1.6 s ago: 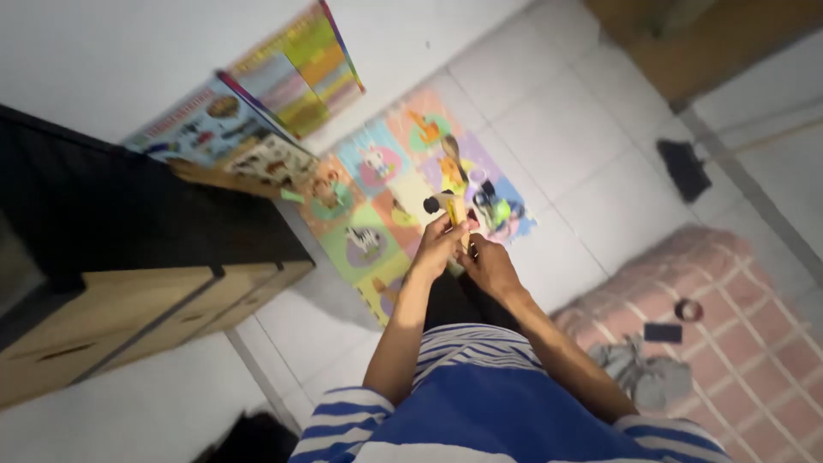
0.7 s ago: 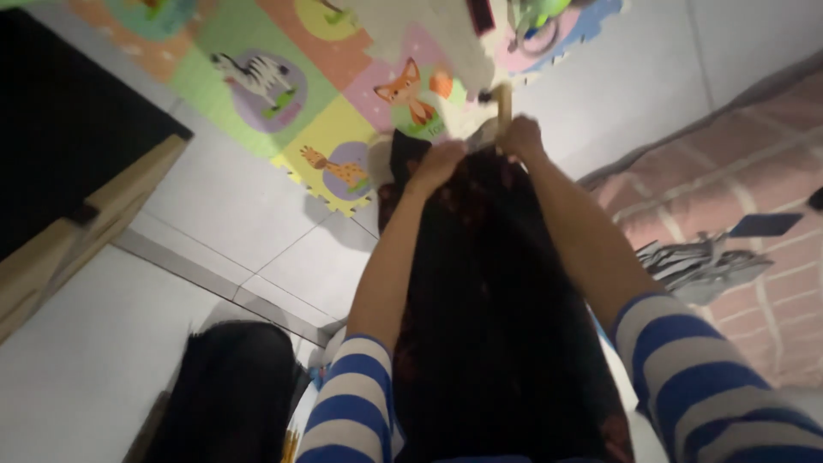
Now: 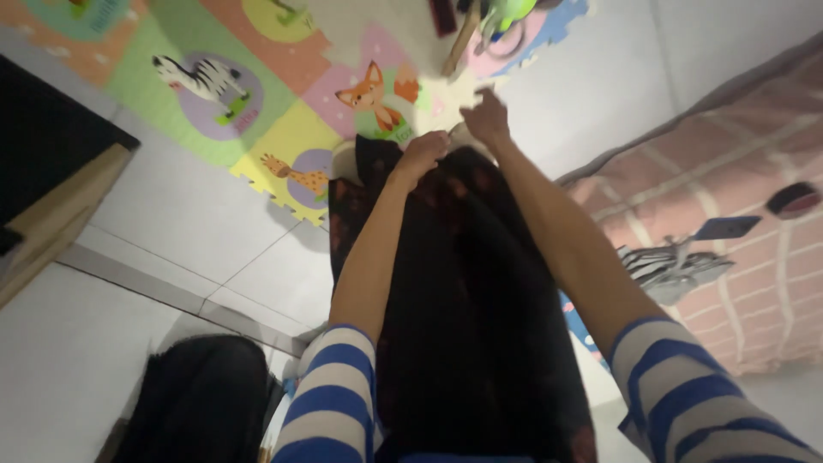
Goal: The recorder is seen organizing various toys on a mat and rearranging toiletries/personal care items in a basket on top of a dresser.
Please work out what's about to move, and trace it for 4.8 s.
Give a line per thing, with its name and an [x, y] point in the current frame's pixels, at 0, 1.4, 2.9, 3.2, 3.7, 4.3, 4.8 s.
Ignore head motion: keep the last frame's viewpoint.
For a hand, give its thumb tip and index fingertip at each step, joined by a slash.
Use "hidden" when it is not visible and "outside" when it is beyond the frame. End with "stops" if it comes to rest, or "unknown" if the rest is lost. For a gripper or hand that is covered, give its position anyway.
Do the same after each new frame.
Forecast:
left hand: [447, 139]/[452, 136] outside outside outside outside unknown
right hand: [461, 109]/[476, 91] outside outside outside unknown

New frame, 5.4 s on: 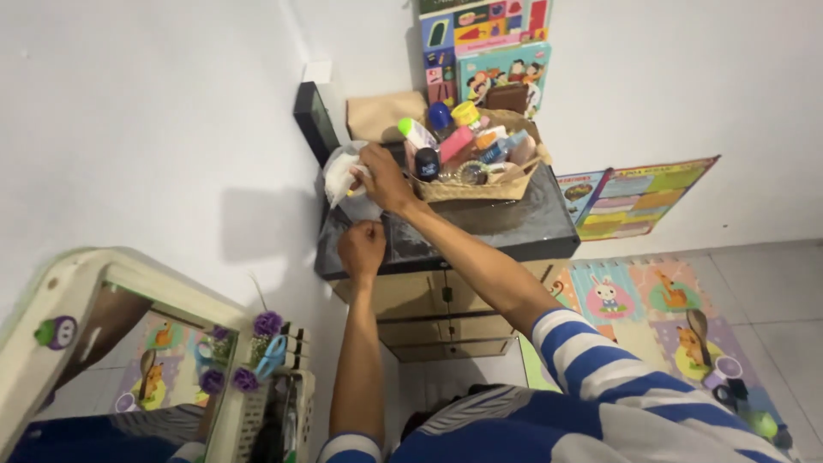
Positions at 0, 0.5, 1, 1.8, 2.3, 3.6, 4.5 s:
translucent drawstring bag with bear print: [347, 180] [428, 225] [666, 278] outside outside outside outside
left hand: [377, 222]/[376, 229] [420, 274]/[432, 261] [630, 321]/[626, 284] [810, 367]/[819, 359] outside outside outside
right hand: [350, 171]/[359, 169] [461, 187]/[464, 189] [773, 251]/[754, 241] outside outside outside outside

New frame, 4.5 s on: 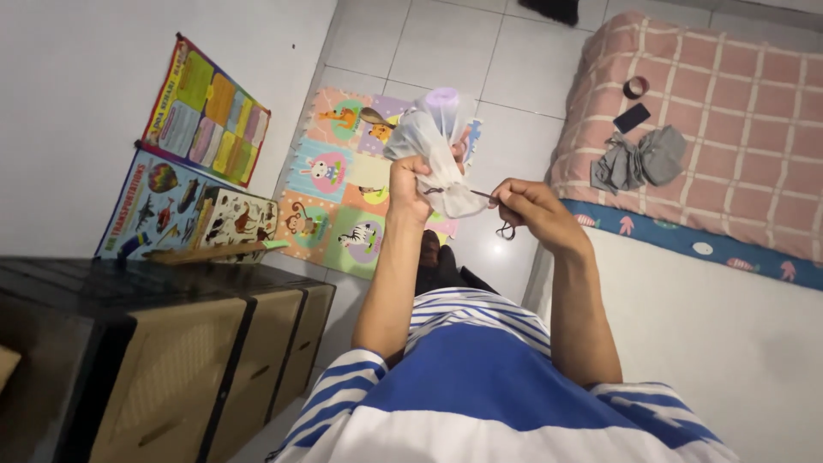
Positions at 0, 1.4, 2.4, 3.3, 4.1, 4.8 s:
translucent drawstring bag with bear print: [437, 152] [416, 147] [436, 130] [480, 88] [462, 76] [452, 92]
left hand: [421, 167]/[465, 134] [419, 88]/[402, 81] [421, 120]/[412, 96] [472, 73]/[471, 76] [432, 72]/[438, 79] [414, 76]/[426, 76]
right hand: [504, 190]/[493, 204] [405, 19]/[416, 43] outside outside outside outside

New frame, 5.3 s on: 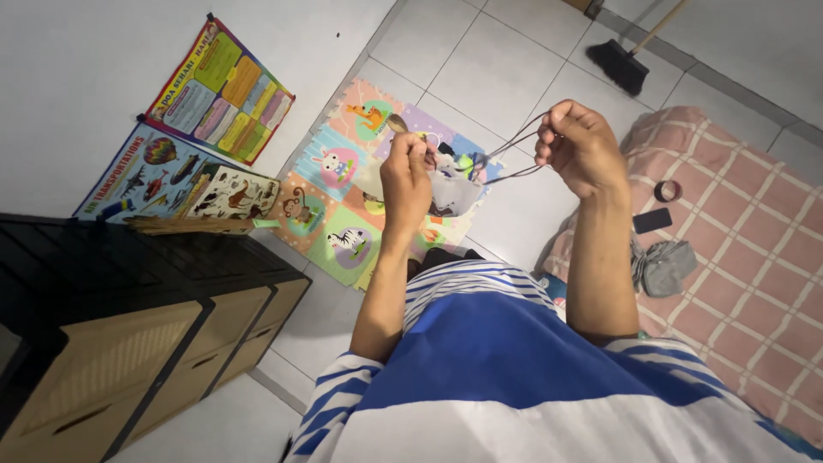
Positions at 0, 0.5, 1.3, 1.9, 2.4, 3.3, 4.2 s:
translucent drawstring bag with bear print: [454, 185] [440, 169] [459, 172] [441, 183] [468, 169] [472, 197] [525, 187]
left hand: [420, 141]/[425, 146] [407, 133]/[411, 144] [313, 134]/[315, 144] [346, 104]/[349, 106] [468, 114]/[467, 99] [469, 165]/[469, 167] [508, 167]/[509, 156]
right hand: [554, 112]/[553, 122] [562, 104]/[558, 115] [632, 92]/[621, 102] [609, 79]/[555, 83] [500, 89]/[480, 71] [494, 114]/[501, 77] [577, 62]/[562, 19]

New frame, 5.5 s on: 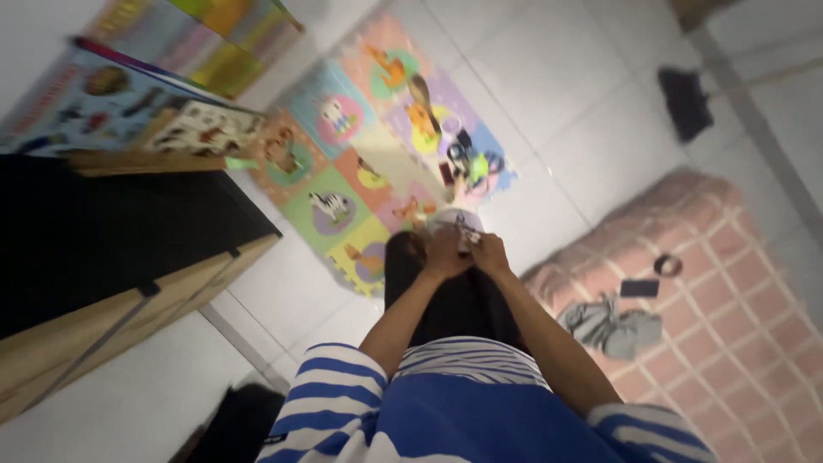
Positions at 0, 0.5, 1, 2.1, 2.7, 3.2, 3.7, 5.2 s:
translucent drawstring bag with bear print: [455, 231] [466, 210] [461, 149] [482, 189] stops
left hand: [478, 255]/[464, 233] [434, 208]/[429, 211] [438, 190]/[439, 190] [362, 317]/[371, 307] outside/[215, 458] outside outside outside
right hand: [465, 238]/[468, 237] [482, 192]/[481, 195] [450, 155]/[464, 143] [498, 253]/[491, 246] [331, 342]/[319, 335] outside outside outside

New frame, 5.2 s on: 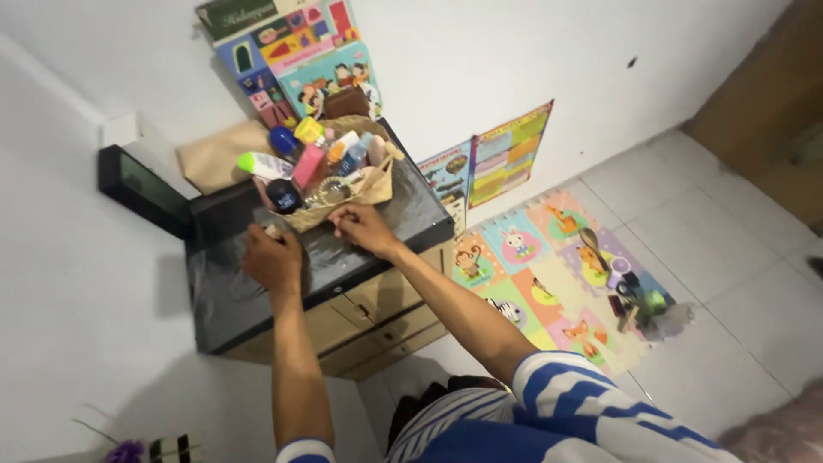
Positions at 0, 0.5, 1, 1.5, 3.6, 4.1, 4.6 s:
small dark bottle with cream cap: [273, 233] [303, 279] [619, 396] [780, 426] hidden outside hidden
left hand: [285, 231]/[265, 231] [303, 263]/[289, 255] [604, 400]/[596, 366] [697, 357]/[738, 367] outside outside [768, 257]/[793, 256]
right hand: [336, 222]/[330, 222] [365, 268]/[361, 257] [596, 384]/[596, 396] [736, 412]/[731, 424] unknown

